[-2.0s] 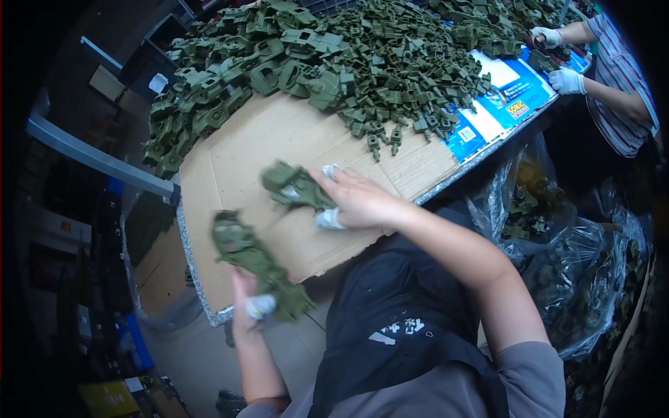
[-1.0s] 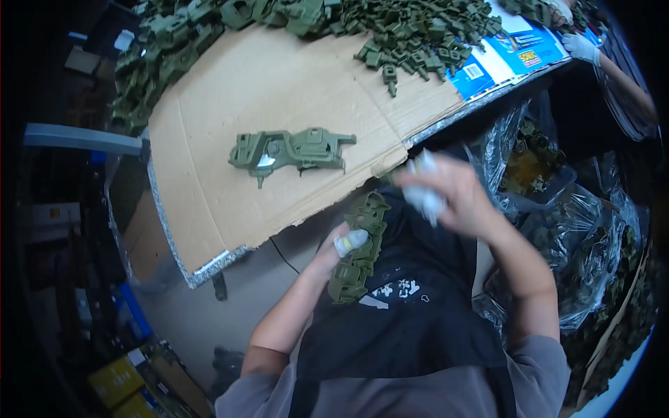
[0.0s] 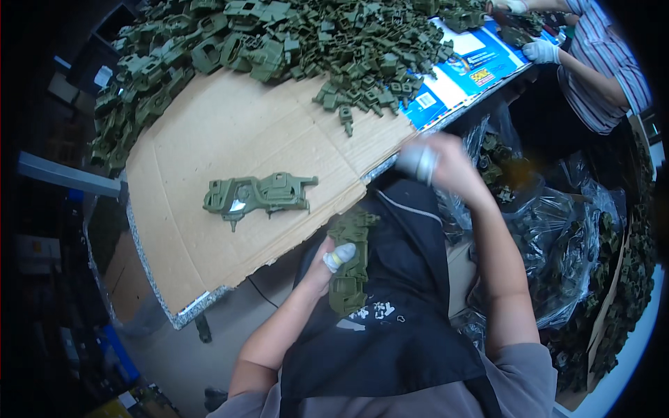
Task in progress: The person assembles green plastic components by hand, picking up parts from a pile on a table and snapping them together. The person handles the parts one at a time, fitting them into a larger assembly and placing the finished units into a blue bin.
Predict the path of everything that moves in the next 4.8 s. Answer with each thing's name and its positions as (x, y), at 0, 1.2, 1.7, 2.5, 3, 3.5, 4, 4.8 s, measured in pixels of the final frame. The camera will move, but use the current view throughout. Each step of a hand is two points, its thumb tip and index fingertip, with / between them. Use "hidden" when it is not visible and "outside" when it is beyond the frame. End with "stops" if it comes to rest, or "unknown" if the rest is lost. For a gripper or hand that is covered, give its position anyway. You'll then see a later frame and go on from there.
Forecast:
green plastic toy vehicle body half: (350, 263) (358, 279) (359, 277) (261, 253) (327, 265) (338, 297) (336, 296) (323, 298)
green plastic toy vehicle body half with white sticker: (258, 196) (258, 196) (258, 196) (274, 236) (328, 279) (339, 308) (337, 307) (327, 304)
small green plastic axle peg: (368, 219) (373, 240) (378, 242) hidden hidden hidden hidden hidden
left hand: (351, 247)/(355, 228) (350, 261)/(356, 251) (355, 262)/(359, 250) (292, 250)/(255, 225) (323, 324)/(235, 259) (338, 305)/(363, 268) (343, 305)/(364, 271) (316, 312)/(312, 275)
right hand: (407, 162)/(401, 148) (397, 313)/(381, 306) (399, 307)/(373, 305) (324, 286)/(313, 240) (374, 291)/(363, 241) (383, 300)/(365, 271) (385, 295)/(366, 275) (339, 299)/(304, 270)

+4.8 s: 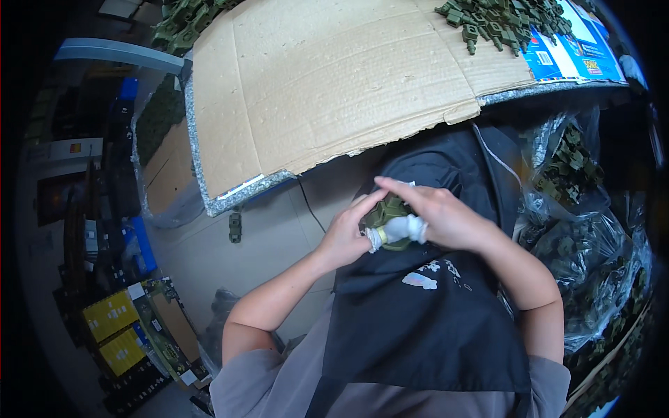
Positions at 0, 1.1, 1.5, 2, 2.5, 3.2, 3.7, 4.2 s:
green plastic toy vehicle body half: (391, 217) (491, 180) (504, 126) hidden hidden hidden hidden hidden
green plastic toy vehicle body half with white sticker: (393, 226) (480, 190) (473, 151) hidden hidden hidden hidden hidden
green plastic toy vehicle body half: hidden hidden hidden outside outside (342, 19) (246, 159) (367, 187)
green plastic toy vehicle body half with white sticker: hidden hidden hidden outside outside (369, 22) (340, 109) (340, 109)
left hand: (375, 232)/(385, 189) (467, 202)/(482, 141) (428, 164)/(414, 43) outside outside (380, 83)/(267, 23) (239, 183)/(258, 148) (366, 198)/(378, 141)
right hand: (408, 224)/(382, 179) (510, 199)/(518, 139) (549, 197)/(567, 117) unknown

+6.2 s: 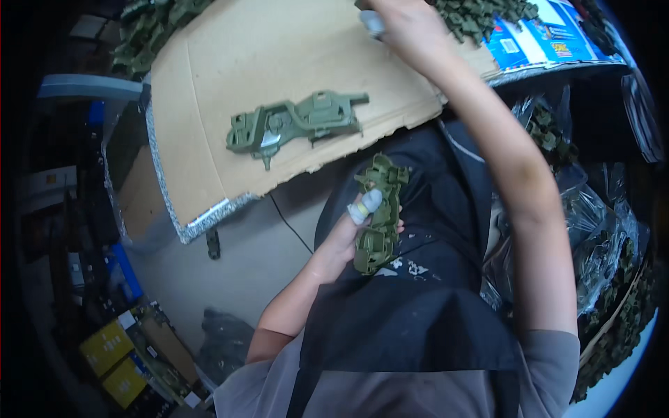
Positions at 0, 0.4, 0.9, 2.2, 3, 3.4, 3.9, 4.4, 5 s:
green plastic toy vehicle body half: (379, 214) (381, 221) (386, 217) (275, 160) (264, 184) (363, 223) (359, 237) (368, 227) (368, 233)
green plastic toy vehicle body half with white sticker: (295, 123) (295, 123) (295, 123) (290, 136) (278, 165) (364, 236) (359, 248) (369, 241) (372, 244)
left hand: (369, 194)/(387, 187) (371, 203)/(378, 190) (381, 202)/(394, 202) (304, 166)/(272, 137) (262, 189)/(268, 152) (389, 251)/(400, 187) (365, 247)/(393, 207) (365, 253)/(362, 179) (354, 266)/(345, 216)
right hand: (378, 37)/(372, 13) (429, 266)/(412, 258) (419, 263)/(403, 260) (345, 206)/(348, 131) (362, 203)/(355, 132) (416, 242)/(399, 196) (408, 242)/(393, 212) (407, 239)/(394, 207) (367, 249)/(333, 198)

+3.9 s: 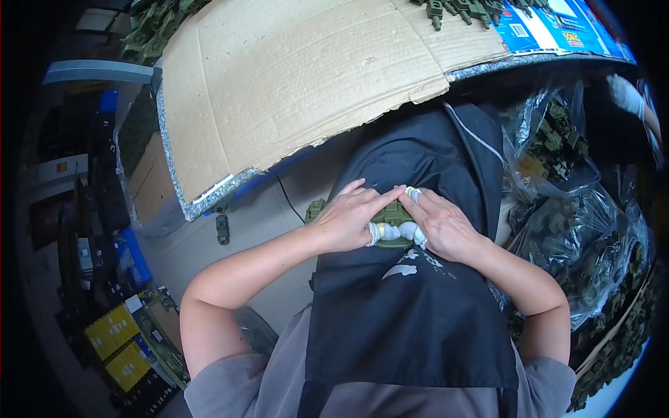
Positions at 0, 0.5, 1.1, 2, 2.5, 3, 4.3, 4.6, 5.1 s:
green plastic toy vehicle body half: (366, 214) (375, 205) (374, 209) (384, 210) (380, 209) (447, 184) hidden hidden hidden
green plastic toy vehicle body half with white sticker: (366, 227) (376, 220) (379, 221) (388, 222) (385, 224) (448, 200) hidden hidden hidden
left hand: (371, 226)/(402, 185) (370, 229)/(370, 152) (359, 243)/(352, 192) (360, 221)/(354, 179) (360, 235)/(352, 184) (437, 209)/(443, 136) outside outside outside
right hand: (416, 222)/(402, 190) (415, 220)/(404, 186) (372, 225)/(338, 169) (382, 238)/(357, 182) (386, 202)/(342, 171) (471, 208)/(443, 142) unknown

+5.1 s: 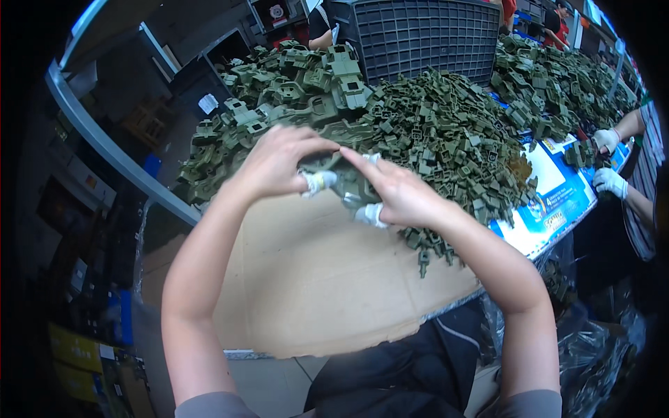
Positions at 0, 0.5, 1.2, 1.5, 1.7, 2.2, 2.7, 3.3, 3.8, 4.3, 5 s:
green plastic toy vehicle body half: (343, 185) (306, 320) (266, 346) (308, 359) (329, 377) (362, 393) (369, 386) (367, 379) (369, 384) (368, 385) (347, 389)
green plastic toy vehicle body half with white sticker: (350, 177) (322, 308) (328, 285) stops
small green plastic axle peg: hidden hidden hidden (377, 198) (368, 331) (393, 370) (401, 362) (390, 354) (390, 355) (391, 357) hidden
small green plastic axle peg: hidden hidden hidden (378, 218) (378, 218) (378, 218) (378, 218) (378, 228) (380, 408) (376, 410) hidden
left hand: (323, 181)/(331, 145) (338, 355)/(300, 302) (268, 366)/(264, 322) (302, 362)/(316, 332) (334, 381)/(337, 339) (375, 400)/(384, 361) (383, 391)/(390, 359) (365, 372)/(379, 361) (360, 370)/(379, 369) (364, 372)/(375, 360) (336, 379)/(355, 368)
right hand: (364, 211)/(348, 151) (351, 340)/(335, 295) (356, 238)/(348, 216) (401, 207)/(387, 195) (391, 348)/(376, 337) (410, 384)/(398, 374) (416, 378)/(401, 370) (394, 239)/(387, 231) (404, 417)/(384, 410) outside/(387, 414) (361, 348)/(349, 321)

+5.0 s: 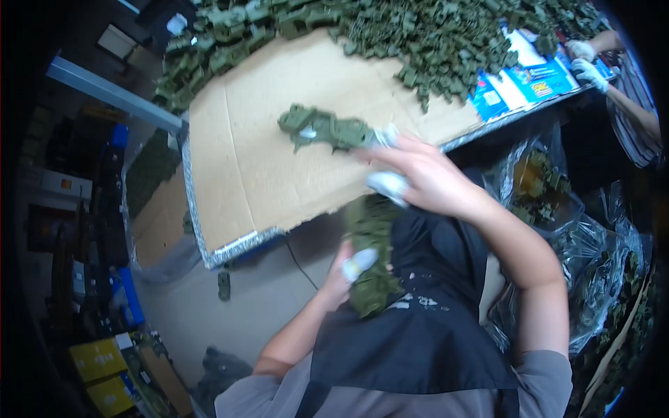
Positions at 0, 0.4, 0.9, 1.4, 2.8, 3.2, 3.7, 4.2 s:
green plastic toy vehicle body half: (370, 254) (311, 195) (317, 204) (376, 262) (398, 275) (427, 264) (481, 248) (538, 76)
green plastic toy vehicle body half with white sticker: (326, 130) (324, 176) (327, 192) (376, 274) (399, 284) (437, 267) (482, 263) (538, 87)
left hand: (356, 241)/(373, 231) (313, 190)/(292, 166) (331, 198)/(315, 177) (396, 285)/(411, 235) (372, 283)/(376, 247) (416, 281)/(412, 198) (477, 258)/(495, 227) (529, 83)/(505, 44)
right hand: (381, 185)/(363, 154) (361, 222)/(361, 171) (386, 235)/(386, 177) (428, 274)/(412, 239) (405, 268)/(365, 241) (450, 277)/(495, 229) (486, 273)/(491, 239) (564, 112)/(559, 92)

